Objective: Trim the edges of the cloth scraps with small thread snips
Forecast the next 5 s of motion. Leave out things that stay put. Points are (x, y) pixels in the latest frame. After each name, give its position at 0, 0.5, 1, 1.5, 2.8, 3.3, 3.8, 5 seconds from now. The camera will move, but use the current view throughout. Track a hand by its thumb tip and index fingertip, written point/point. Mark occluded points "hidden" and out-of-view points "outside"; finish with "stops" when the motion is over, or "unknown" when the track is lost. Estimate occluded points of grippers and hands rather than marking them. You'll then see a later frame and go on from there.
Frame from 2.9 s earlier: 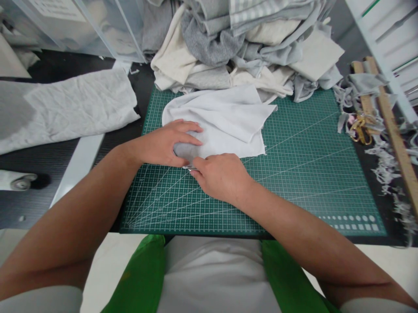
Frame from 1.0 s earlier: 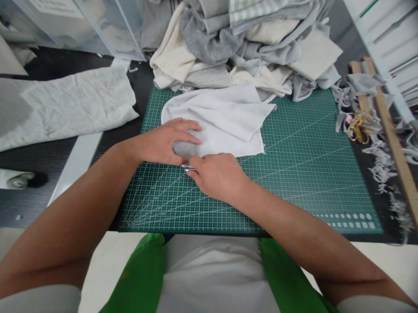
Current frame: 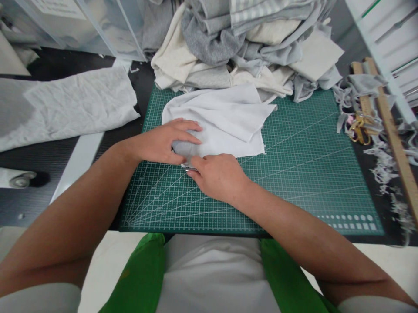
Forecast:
white cloth scrap: (218, 121) (217, 121) (218, 121) (218, 121) (218, 124) (221, 125) (216, 130) (221, 125)
small thread snips: (191, 169) (188, 167) (189, 168) (192, 171) (234, 153) (257, 135) (245, 128) (217, 172)
left hand: (185, 159)/(200, 145) (184, 160)/(200, 146) (184, 160)/(200, 146) (184, 158)/(200, 145) (180, 128)/(187, 123) (189, 152)/(193, 141) (193, 175)/(204, 161) (200, 148)/(202, 146)
right hand: (190, 171)/(194, 166) (191, 169)/(195, 167) (191, 169)/(196, 167) (191, 172)/(195, 168) (229, 156)/(230, 152) (248, 137)/(255, 137) (241, 128)/(235, 119) (219, 167)/(214, 159)

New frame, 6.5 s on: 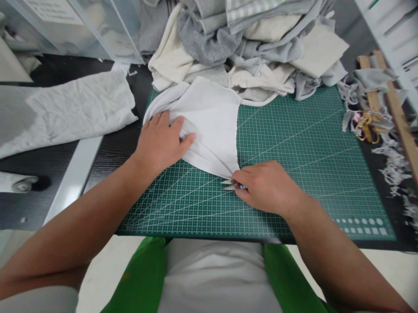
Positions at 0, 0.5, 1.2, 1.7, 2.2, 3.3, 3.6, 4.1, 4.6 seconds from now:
small thread snips: (236, 185) (245, 173) (241, 168) (246, 170) (247, 181) stops
left hand: (193, 137)/(184, 119) (205, 160)/(211, 149) (221, 177)/(216, 172) (227, 178)/(224, 175) (225, 181)/(232, 176) stops
right hand: (236, 185)/(238, 185) (245, 175)/(238, 171) (233, 174)/(235, 159) (238, 180)/(237, 164) (246, 186)/(243, 179) (244, 186)/(241, 180) (243, 185)/(241, 179) (243, 184)/(243, 181) (243, 183)/(244, 183)

